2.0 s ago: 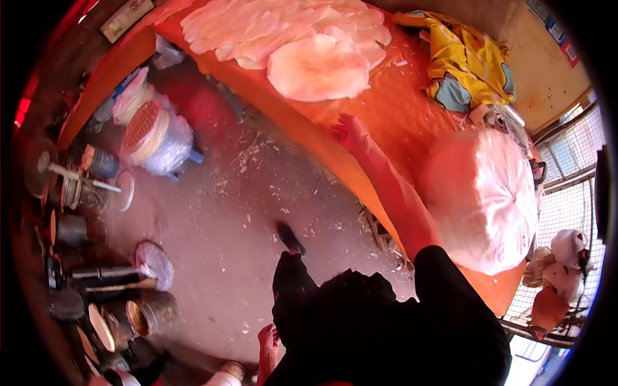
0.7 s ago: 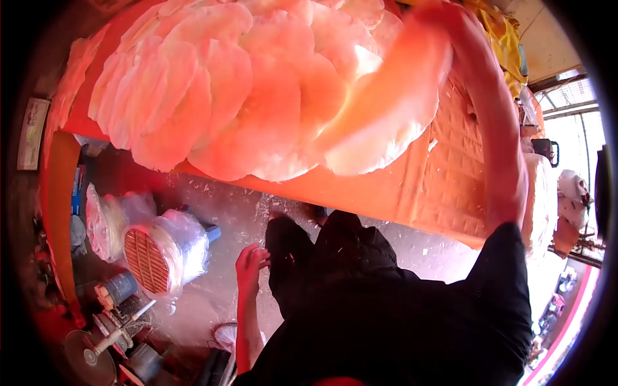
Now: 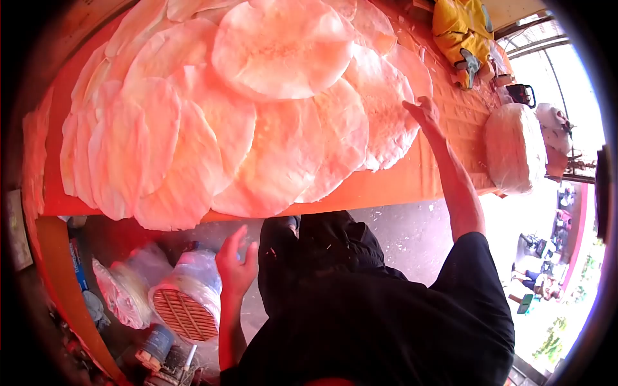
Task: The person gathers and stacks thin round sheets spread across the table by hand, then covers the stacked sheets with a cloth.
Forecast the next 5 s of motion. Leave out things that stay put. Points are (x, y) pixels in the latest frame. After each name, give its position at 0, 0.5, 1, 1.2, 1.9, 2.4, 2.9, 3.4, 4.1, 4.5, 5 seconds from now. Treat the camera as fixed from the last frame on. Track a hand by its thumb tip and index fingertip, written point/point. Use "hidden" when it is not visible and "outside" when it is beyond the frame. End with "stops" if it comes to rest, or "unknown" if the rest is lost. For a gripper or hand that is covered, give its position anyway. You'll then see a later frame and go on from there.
thin round sheet: (384, 111) (401, 92) (352, 22) (236, 37) (236, 37) (236, 37) hidden hidden hidden hidden hidden
thin round sheet: (272, 156) (277, 149) (310, 143) (255, 141) (359, 59) stops
thin round sheet: (413, 72) (413, 72) (413, 72) (413, 72) (419, 78) (360, 30) (305, 1) stops
thin round sheet: hidden hidden hidden hidden hidden (438, 63) (432, 105) (442, 119) (460, 90) (253, 73) (234, 83)
thin round sheet: (338, 135) (338, 135) (338, 135) (338, 135) (338, 135) (314, 151) (329, 138) outside (299, 144) stops
thin round sheet: hidden hidden hidden hidden hidden hidden (397, 15) (397, 15) (397, 15) (397, 15) (377, 22)
left hand: (254, 244)/(246, 227) (264, 201)/(265, 185) (265, 198)/(268, 192) (167, 162)/(157, 151) (306, 166)/(307, 125) (277, 191)/(280, 172) (285, 158)/(297, 149) outside (282, 179)/(275, 158) (251, 181)/(242, 164) (254, 185)/(242, 168)
right hand: (402, 102)/(415, 103) (439, 73)/(438, 76) (427, 2)/(428, 3) (422, 59)/(432, 60) (453, 57)/(457, 64) (383, 39)/(383, 13) (411, 149)/(419, 112) (425, 150)/(434, 134) (477, 65)/(477, 47) (326, 98)/(324, 75) (384, 33)/(385, 38)

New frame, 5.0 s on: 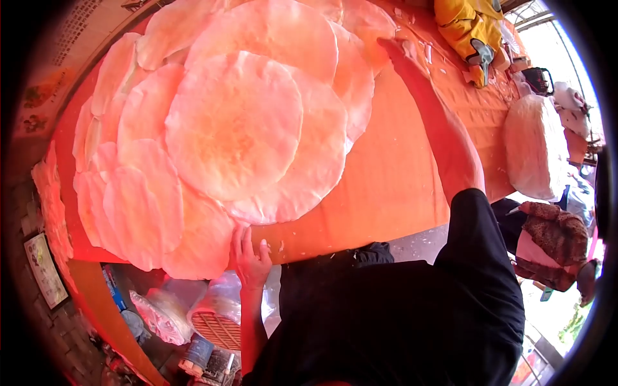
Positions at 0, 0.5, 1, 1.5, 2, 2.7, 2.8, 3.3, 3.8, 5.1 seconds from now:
thin round sheet: (369, 29) (390, 21) (313, 91) (313, 91) (313, 91) (313, 91) (313, 91) (313, 91) (313, 91) hidden
thin round sheet: (147, 193) (147, 193) (130, 234) (118, 243) (182, 259) (217, 219) (232, 209) (319, 86) (269, 121) (269, 121)
thin round sheet: (203, 236) (203, 236) (203, 236) (203, 236) (203, 236) (203, 236) (203, 236) (186, 220) (184, 228) (159, 224)
left hand: (263, 243)/(249, 229) (257, 247)/(246, 234) (180, 233)/(167, 224) (145, 248)/(144, 246) (246, 262)/(224, 250) (266, 239)/(254, 215) (301, 234)/(284, 207) (170, 258)/(156, 254) (158, 274)/(157, 265) (128, 266)/(131, 250)
right hand: (380, 39)/(382, 44) (496, 35)/(486, 32) (396, 136)/(407, 121) (376, 182)/(385, 165) (231, 213)/(229, 193) (291, 161)/(292, 145) (273, 188)/(274, 164) (395, 65)/(391, 57) (218, 244)/(225, 245) (205, 244)/(203, 247)

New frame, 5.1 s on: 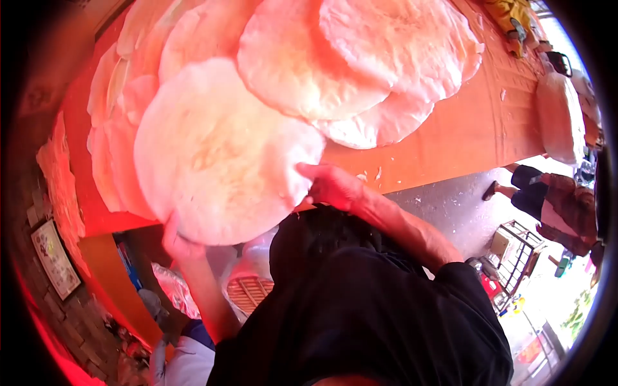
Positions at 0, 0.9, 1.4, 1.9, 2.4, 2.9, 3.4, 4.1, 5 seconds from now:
thin round sheet: (227, 150) (228, 133) (414, 40) (414, 40) (414, 40) (414, 40) (414, 40) (414, 40) hidden
thin round sheet: (201, 37) (201, 37) (202, 57) (194, 35) outside (372, 12) (372, 12) hidden hidden
thin round sheet: hidden outside outside outside outside outside outside (370, 50) (370, 50)
thin round sheet: hidden hidden hidden hidden hidden outside outside (241, 1) outside
left hand: (174, 214)/(177, 193) (87, 180)/(107, 74) (195, 112)/(191, 117) (163, 48)/(157, 43) unknown
right hand: (303, 165)/(295, 172) (368, 59)/(358, 37) (463, 114)/(474, 110) (446, 124)/(460, 118) (448, 125)/(461, 117) (449, 124)/(461, 114) (448, 124)/(460, 114) (448, 123)/(460, 114) (449, 125)/(464, 118)

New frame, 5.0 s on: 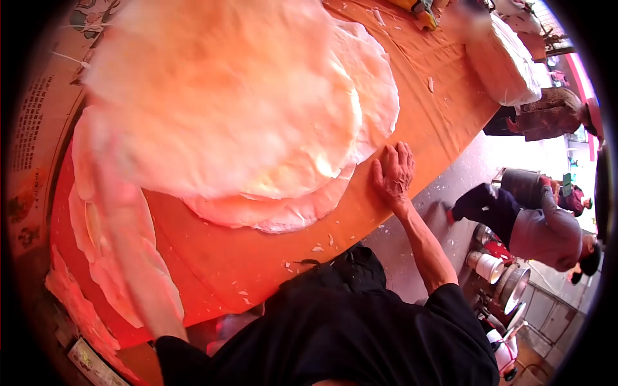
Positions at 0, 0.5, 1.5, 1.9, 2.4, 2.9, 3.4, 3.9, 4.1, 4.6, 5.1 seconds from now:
thin round sheet: (212, 96) (280, 205) stops
thin round sheet: (160, 49) (160, 49) (227, 100) (248, 117) (230, 122) stops
thin round sheet: hidden (185, 26) (185, 26) (185, 26) (207, 24) (216, 48) (227, 77) (185, 140) (185, 140) (185, 140) hidden
thin round sheet: hidden (140, 271) (140, 271) (140, 271) (140, 271) (140, 271) (140, 271) (148, 285) (150, 285) (164, 245) (286, 107)
thin round sheet: hidden hidden hidden hidden hidden hidden hidden hidden hidden (132, 304) (145, 312)
left hand: (114, 135)/(114, 122) (177, 197)/(169, 193) stops
right hand: (379, 162)/(391, 147) (332, 30)/(336, 29) (226, 6)/(233, 6) (231, 11)/(237, 11) outside unknown

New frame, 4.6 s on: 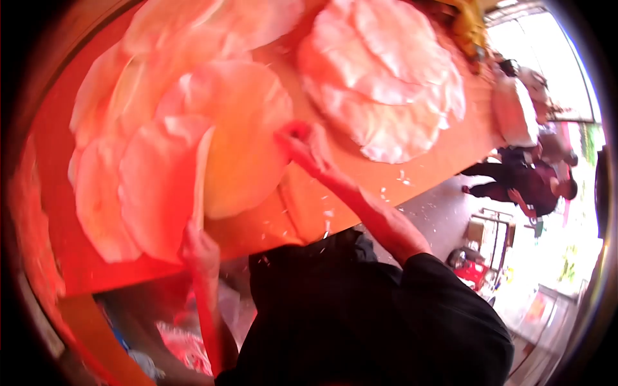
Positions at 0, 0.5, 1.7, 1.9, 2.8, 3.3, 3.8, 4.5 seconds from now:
thin round sheet: (237, 135) (430, 71) (404, 59) (404, 59) hidden hidden hidden hidden
thin round sheet: (166, 185) (278, 156) (429, 106) (409, 109) (409, 109) hidden hidden hidden
thin round sheet: (181, 91) (181, 91) (181, 91) (186, 97) (251, 103) (415, 83) (410, 79) (410, 79)
thin round sheet: (101, 203) (101, 203) (101, 203) (101, 203) (107, 196) (108, 196) (118, 185) (257, 114)
left hand: (196, 231)/(189, 217) (263, 215)/(262, 193) (225, 169)/(212, 152) (210, 159)/(197, 140) (149, 199)/(133, 182) (150, 209)/(145, 172) (141, 220)/(140, 207) (106, 124)/(103, 118)
right hand: (282, 131)/(282, 139) (477, 109)/(486, 112) (397, 113)/(391, 111) (304, 118)/(297, 118) (307, 77)/(306, 85) (448, 107)/(468, 108) (221, 156)/(220, 162) (314, 107)/(308, 102)

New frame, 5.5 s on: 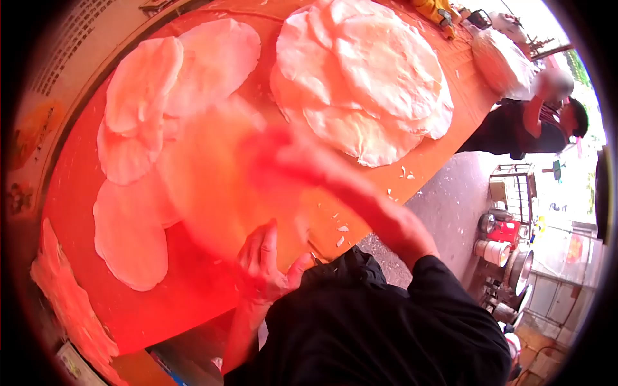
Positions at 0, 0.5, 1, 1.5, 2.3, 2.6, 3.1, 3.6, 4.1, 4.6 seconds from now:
thin round sheet: (230, 183) (398, 22) (410, 39) (410, 39) (410, 39) (410, 39) (410, 39) (410, 39) hidden hidden
thin round sheet: (162, 188) (162, 188) (162, 186) (180, 196) (412, 69) (403, 95) (397, 111) stops
thin round sheet: (130, 232) (130, 232) (112, 237) (111, 237) (224, 213) (253, 203) (297, 172) (356, 83) (384, 44) (384, 44)
left hand: (297, 247)/(270, 220) (173, 237)/(154, 225) (166, 237)/(146, 226) (143, 251)/(137, 243) (239, 251)/(242, 235) (256, 247)/(258, 236) (364, 213)/(362, 188) unknown
right hand: (268, 156)/(263, 152) (409, 81)/(406, 80) (191, 156)/(196, 162) (218, 168)/(222, 177) (410, 109)/(408, 109) (391, 139)/(393, 135) (361, 147)/(348, 137) unknown

